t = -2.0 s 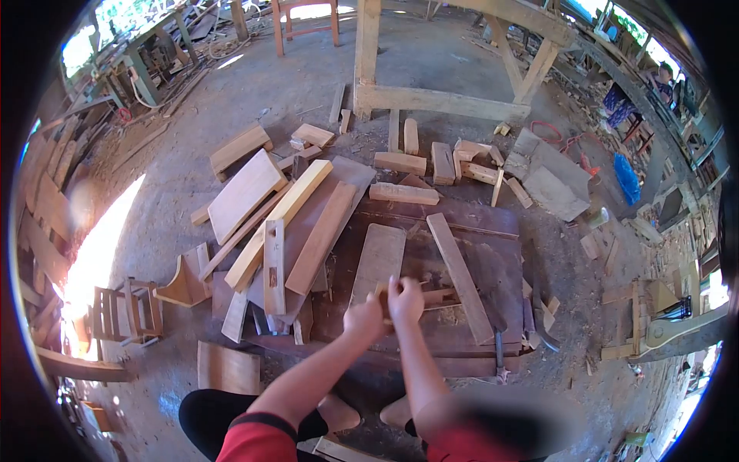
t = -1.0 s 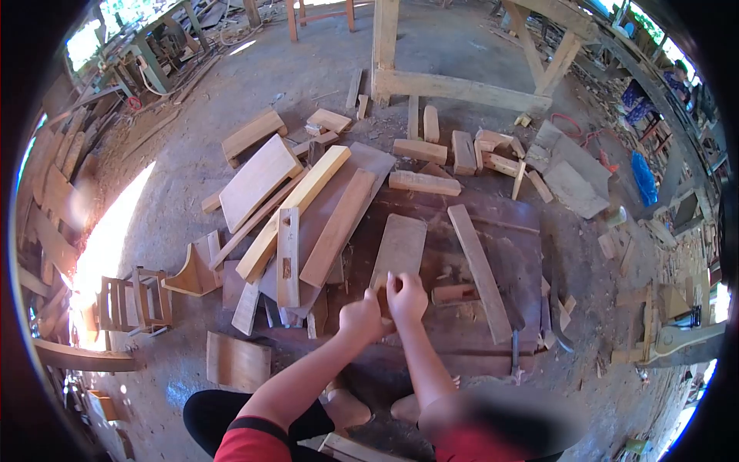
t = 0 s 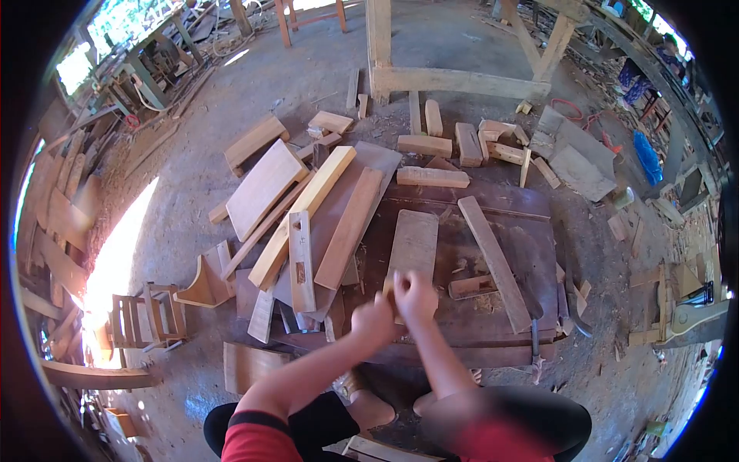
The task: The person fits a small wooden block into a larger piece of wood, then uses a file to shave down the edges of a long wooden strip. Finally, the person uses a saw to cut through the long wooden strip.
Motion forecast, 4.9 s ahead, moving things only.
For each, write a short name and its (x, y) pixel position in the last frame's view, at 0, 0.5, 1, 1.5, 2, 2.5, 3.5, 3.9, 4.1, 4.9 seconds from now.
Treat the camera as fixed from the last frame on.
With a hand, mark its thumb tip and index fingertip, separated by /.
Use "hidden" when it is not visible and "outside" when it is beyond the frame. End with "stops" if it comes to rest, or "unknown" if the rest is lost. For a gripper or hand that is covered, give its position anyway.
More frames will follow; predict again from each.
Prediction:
small hollow wooden block: (393, 300) (403, 198) (399, 322) (414, 192) (398, 323) (416, 182) (414, 209) (397, 305) (406, 200) (394, 216)
left hand: (407, 330)/(377, 304) (412, 224)/(396, 206) (412, 353)/(383, 332) (422, 213)/(403, 198) (410, 351)/(380, 325) (424, 196)/(406, 185) (410, 229)/(398, 214) (395, 325)/(386, 306) (398, 210)/(393, 206) (385, 231)/(381, 226)
right hand: (397, 277)/(407, 283) (405, 184)/(416, 191) (405, 306)/(412, 310) (416, 180)/(424, 187) (402, 308)/(412, 306) (413, 171)/(422, 175) (417, 189)/(426, 193) (401, 285)/(409, 287) (407, 185)/(417, 189) (401, 198)/(409, 207)

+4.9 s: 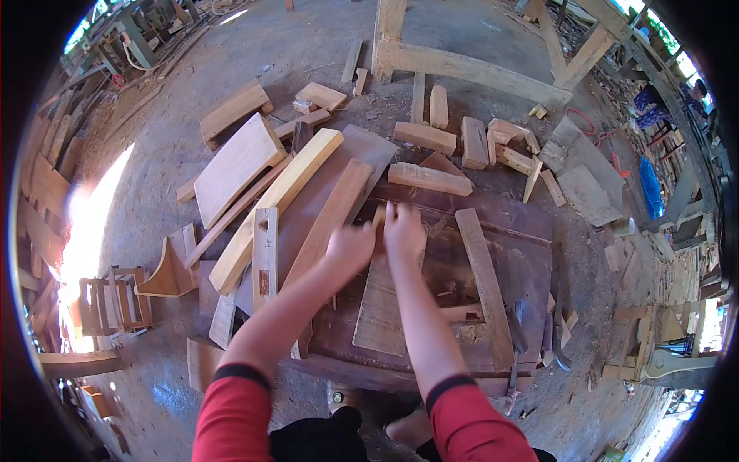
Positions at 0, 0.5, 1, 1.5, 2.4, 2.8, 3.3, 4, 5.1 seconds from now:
small hollow wooden block: (380, 226) (371, 318) (401, 167) (368, 353) (380, 348) (417, 198) (385, 354) (395, 305) (376, 343)
left hand: (366, 243)/(363, 236) (376, 346)/(355, 317) (397, 186)/(386, 174) (379, 377)/(353, 351) (387, 372)/(366, 349) (407, 201)/(405, 191) (389, 376)/(371, 358) (402, 331)/(377, 310) (382, 365)/(359, 344)
right hand: (390, 206)/(399, 216) (387, 293)/(392, 297) (409, 155)/(416, 163) (372, 336)/(384, 341) (388, 323)/(398, 328) (418, 174)/(427, 186) (392, 333)/(402, 337) (403, 280)/(411, 284) (381, 322)/(393, 320)

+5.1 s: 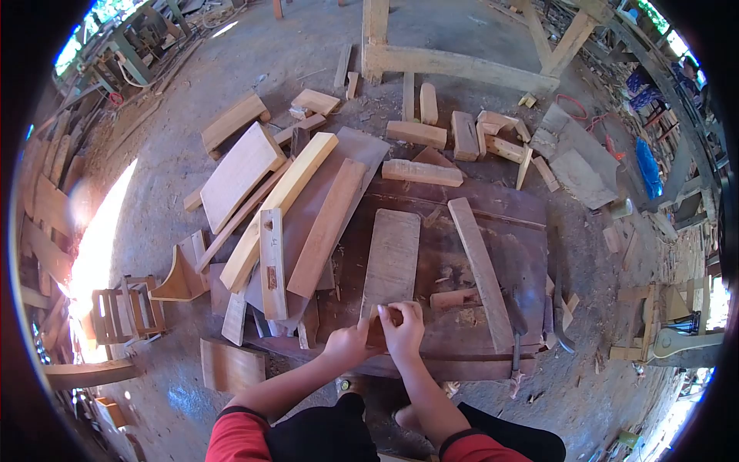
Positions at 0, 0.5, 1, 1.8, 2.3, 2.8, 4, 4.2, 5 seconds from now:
small hollow wooden block: (378, 328) (376, 311) (498, 346) (537, 335) (536, 347) stops
long thin wooden strip: (242, 216) (242, 216) (242, 216) (242, 216) (242, 216) (242, 216) (242, 216) (242, 216) (219, 241)
long metal file: (516, 352) (516, 352) (516, 352) (516, 352) (516, 354) (520, 365) (550, 325) (554, 347) (569, 326)
left hand: (384, 349)/(362, 330) (368, 364)/(355, 345) unknown
right hand: (381, 307)/(393, 305) (369, 321)/(395, 298) (501, 367)/(506, 346) (530, 348)/(548, 335) (508, 383)/(521, 374) (527, 394)/(520, 392) (535, 366)/(543, 360) (551, 380)/(560, 371) (570, 379)/(576, 385)

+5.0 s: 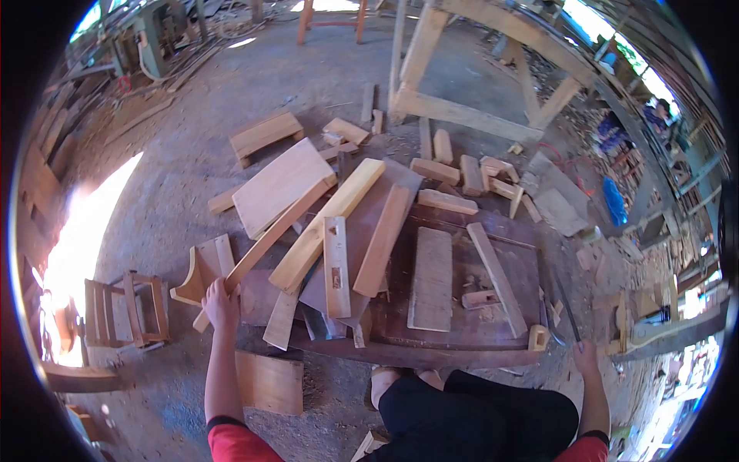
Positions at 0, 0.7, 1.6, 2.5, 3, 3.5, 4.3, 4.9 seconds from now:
long thin wooden strip: (268, 243) (440, 291) (454, 299) (453, 298) (471, 299) (446, 299) stops
long metal file: (567, 307) (546, 355) (551, 296) (557, 330) (566, 303) (531, 281) (519, 276) (519, 314)
long grey-brown wooden plank: (498, 278) (498, 278) (498, 278) (518, 296) stops
left hand: (234, 289)/(224, 278) (388, 326)/(385, 307) (422, 323)/(426, 304) (429, 311)/(432, 293) (493, 305)/(488, 286) (508, 303)/(499, 289) stops
right hand: (575, 345)/(580, 350) (544, 386)/(546, 391) (524, 322)/(527, 330) (529, 338)/(530, 344) (554, 336)/(550, 346) (530, 315)/(529, 318) (519, 307)/(519, 312) (522, 345)/(521, 350)

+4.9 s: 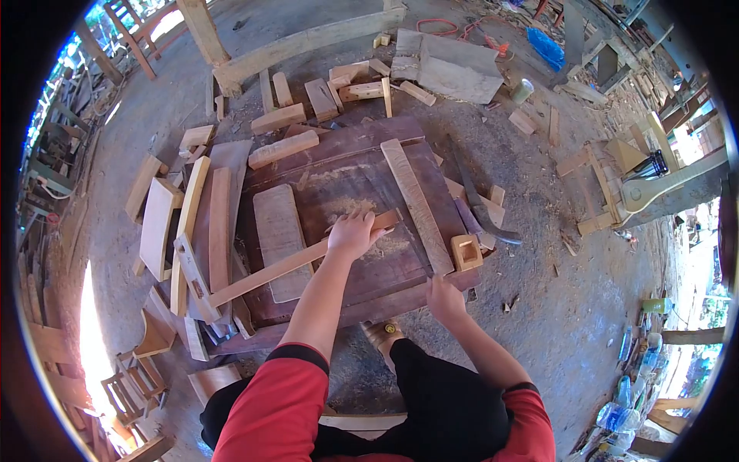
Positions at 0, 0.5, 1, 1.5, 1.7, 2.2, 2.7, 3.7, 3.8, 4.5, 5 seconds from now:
long metal file: (412, 237) (391, 201) (389, 199) (383, 195) (374, 188) (393, 217) (374, 188) (403, 232) (395, 220) (397, 221) (400, 231)
right hand: (428, 278)/(435, 281) (410, 243)/(415, 247) (409, 242)/(415, 245) (403, 234)/(410, 237) (397, 227)/(404, 231) (414, 260)/(420, 265) (396, 227)/(402, 236) (429, 278)/(435, 284) (420, 265)/(426, 270) (420, 265)/(428, 271) (422, 277)/(430, 281)

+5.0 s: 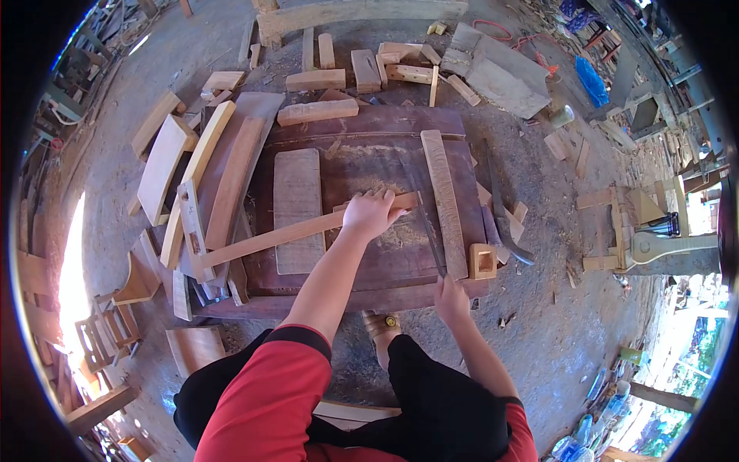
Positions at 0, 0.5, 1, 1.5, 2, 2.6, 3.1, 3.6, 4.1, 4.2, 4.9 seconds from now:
long metal file: (426, 225) (411, 179) (421, 202) (420, 188) (420, 196) (412, 177) (428, 220) (423, 205) (409, 174) (414, 185) (414, 187)
right hand: (439, 278)/(444, 283) (426, 223)/(430, 230) (433, 247)/(437, 254) (436, 231)/(439, 240) (435, 241)/(438, 249) (428, 221)/(430, 229) (441, 271)/(445, 275) (438, 254)/(440, 259) (427, 218)/(431, 226) (431, 231)/(435, 238) (431, 233)/(434, 241)

